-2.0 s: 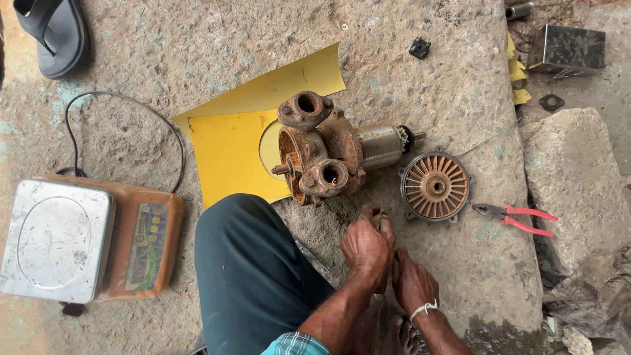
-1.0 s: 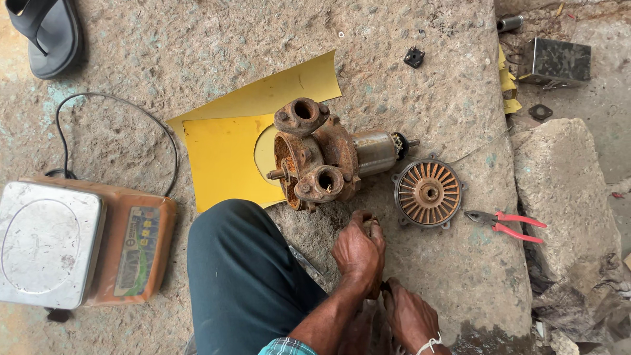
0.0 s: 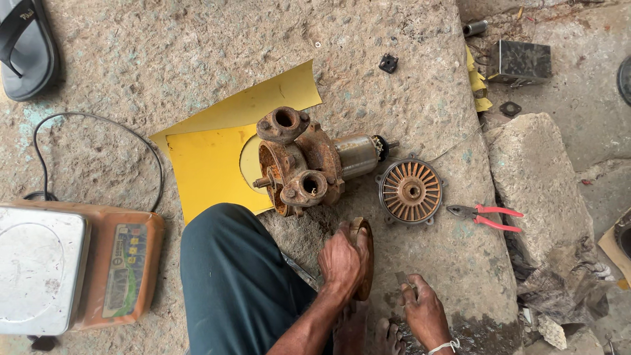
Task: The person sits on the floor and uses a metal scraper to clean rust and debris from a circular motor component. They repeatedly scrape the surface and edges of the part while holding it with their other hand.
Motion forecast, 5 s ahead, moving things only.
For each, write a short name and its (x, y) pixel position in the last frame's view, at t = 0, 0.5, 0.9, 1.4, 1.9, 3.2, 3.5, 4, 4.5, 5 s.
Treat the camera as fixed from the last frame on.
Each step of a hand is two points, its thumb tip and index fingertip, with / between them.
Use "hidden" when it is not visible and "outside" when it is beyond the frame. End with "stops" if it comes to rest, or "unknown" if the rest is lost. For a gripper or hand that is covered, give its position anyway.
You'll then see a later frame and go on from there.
small flat metal scraper: (402, 280) (390, 264) (380, 268) (379, 279) (376, 275) (378, 283) (386, 271) (379, 278) (400, 280) (399, 280)
left hand: (361, 227)/(347, 221) (372, 241)/(350, 235) (367, 241)/(349, 228) (369, 242)/(351, 226) (364, 241)/(345, 228) (363, 238)/(348, 226) (365, 240)/(348, 227) (364, 239)/(348, 225) (366, 248)/(347, 229) (364, 255)/(349, 234)
right hand: (404, 284)/(408, 280) (391, 270)/(396, 263) (381, 280)/(386, 267) (379, 286)/(383, 280) (381, 286)/(388, 269) (378, 279)/(383, 273) (383, 269)/(387, 267) (375, 278)/(379, 272) (399, 283)/(400, 282) (397, 284)/(400, 279)

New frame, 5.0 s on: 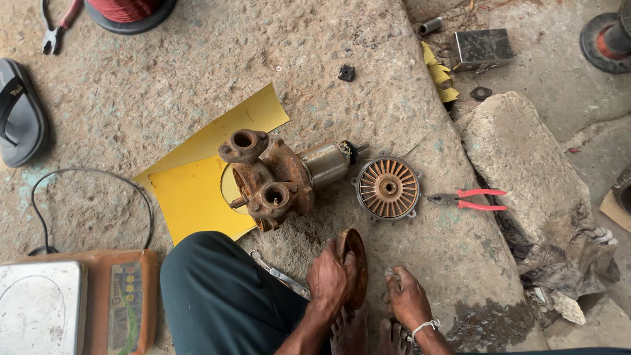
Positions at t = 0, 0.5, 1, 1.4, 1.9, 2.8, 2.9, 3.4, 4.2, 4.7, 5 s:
small flat metal scraper: (390, 273) (372, 259) (371, 260) (370, 261) (372, 275) (372, 276) (373, 279) (368, 253) (373, 278) (367, 257) (363, 251)
left hand: (347, 253)/(333, 237) (354, 252)/(329, 242) (347, 245)/(330, 221) (346, 246)/(330, 225) (348, 244)/(333, 223) (345, 244)/(328, 224) stops
right hand: (388, 277)/(393, 272) (376, 266)/(381, 255) (385, 286)/(381, 269) (384, 287)/(380, 261) (372, 276)/(378, 267) (370, 279)/(378, 279) (371, 282)/(379, 281) (366, 259)/(373, 255) (369, 266)/(375, 270) (369, 268)/(377, 268) (368, 264)/(372, 261)

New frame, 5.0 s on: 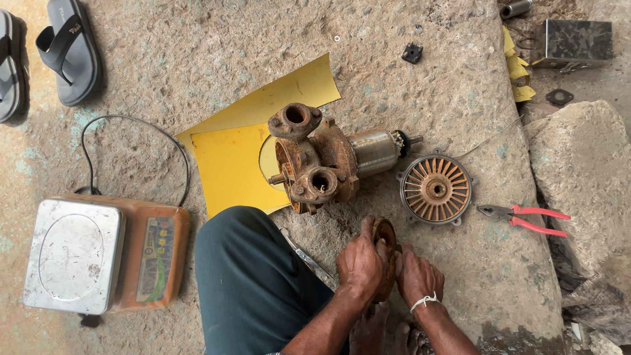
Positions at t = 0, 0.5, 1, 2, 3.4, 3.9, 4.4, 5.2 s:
rusty round metal cover plate: (385, 258) (384, 258) (383, 261) (385, 254) (388, 254) (386, 255) (383, 261) (374, 251)
small flat metal scraper: (398, 248) (401, 275) (402, 246) (419, 264) (404, 265) (411, 262) (437, 238) (446, 268)
left hand: (380, 241)/(368, 216) (379, 242)/(365, 215) (381, 242)/(367, 214) (383, 240)/(363, 213) (384, 241)/(365, 213) (384, 236)/(364, 211) (378, 243)/(361, 227) (367, 252)/(351, 220)
right hand: (401, 264)/(406, 261) (398, 266)/(403, 275) (401, 253)/(409, 256) (417, 270)/(424, 269) (412, 280)/(411, 274) (411, 269)/(418, 262) (435, 245)/(436, 248) (445, 268)/(443, 264)

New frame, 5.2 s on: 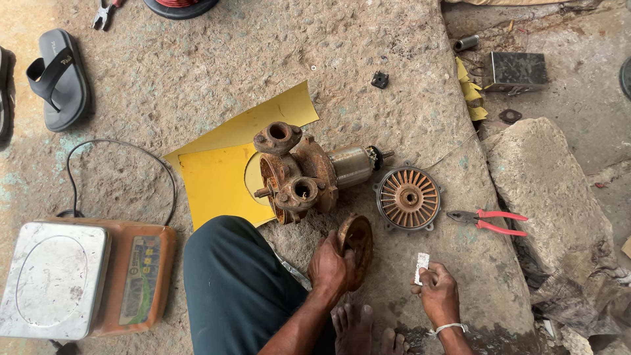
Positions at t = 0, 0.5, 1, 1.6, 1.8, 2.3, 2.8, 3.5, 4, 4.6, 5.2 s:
rusty round metal cover plate: (355, 252) (349, 269) (345, 268) (359, 264) (362, 267) (359, 262) stops
small flat metal scraper: (422, 267) (393, 268) (387, 271) (390, 275) (387, 278) (383, 288) (383, 261) (383, 258) (386, 261) (381, 253) (382, 265)
left hand: (349, 253)/(333, 226) (347, 249)/(321, 254) (342, 250)/(321, 253) (357, 255)/(343, 251) (361, 253)/(338, 234) (353, 242)/(338, 218) (353, 241)/(342, 221) (352, 241)/(339, 224) (352, 241)/(339, 225) (352, 244)/(337, 226) (351, 247)/(339, 227)
right hand: (421, 267)/(419, 264) (393, 272)/(398, 271) (384, 279)/(391, 274) (387, 283)/(394, 278) (384, 284)/(392, 281) (377, 290)/(384, 293) (381, 268)/(389, 265) (379, 265)/(388, 265) (381, 266)/(389, 270) (379, 257)/(389, 254) (381, 268)/(388, 273)

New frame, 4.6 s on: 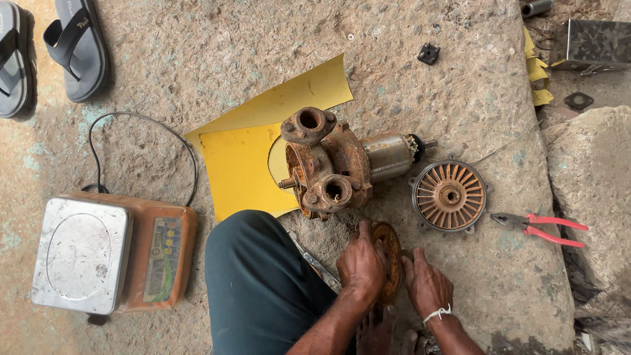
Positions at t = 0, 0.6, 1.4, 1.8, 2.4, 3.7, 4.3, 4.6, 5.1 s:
rusty round metal cover plate: (385, 262) (385, 262) (386, 260) (387, 260) (386, 256) (392, 261) (391, 260) (392, 258) (398, 252)
small flat metal scraper: (407, 254) (406, 265) (406, 247) (403, 235) (408, 270) (409, 265) (404, 245) (418, 283) (428, 275)
left hand: (377, 246)/(362, 223) (375, 249)/(364, 225) (373, 248)/(363, 225) (372, 250)/(364, 228) (374, 252)/(364, 225) (382, 253)/(366, 223) (380, 247)/(365, 227) (380, 245)/(368, 221) (392, 244)/(371, 216)
right hand: (405, 259)/(416, 257) (404, 268)/(411, 274) (404, 257)/(414, 256) (403, 246)/(415, 240) (401, 274)/(410, 273) (423, 282)/(414, 257) (426, 265)/(406, 232) (425, 298)/(422, 268) (431, 288)/(436, 272)

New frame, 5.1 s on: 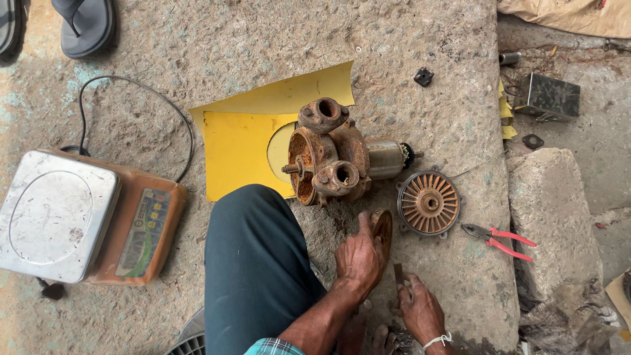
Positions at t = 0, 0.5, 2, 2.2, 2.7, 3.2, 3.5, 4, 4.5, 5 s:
rusty round metal cover plate: (380, 248) (374, 256) (373, 253) (371, 257) (371, 254) (370, 254) (368, 254) (368, 256) (375, 262) (376, 256)
small flat metal scraper: (399, 275) (398, 270) (391, 257) (388, 258) (386, 275) (387, 273) (384, 241) (388, 251) (388, 279) (378, 294)
left hand: (375, 240)/(358, 213) (373, 243)/(355, 223) (365, 239)/(354, 215) (362, 240)/(353, 214) (357, 238)/(352, 215) (356, 239)/(352, 216) (357, 242)/(347, 219) (357, 242)/(350, 218) (369, 255)/(357, 222) (371, 243)/(366, 220)
right hand: (402, 287)/(406, 274) (403, 281)/(408, 277) (396, 278)/(396, 253) (396, 269)/(394, 245) (385, 283)/(388, 263) (389, 275)/(392, 253) (389, 254)/(391, 233) (390, 259)/(390, 241) (389, 289)/(393, 272) (382, 307)/(383, 286)

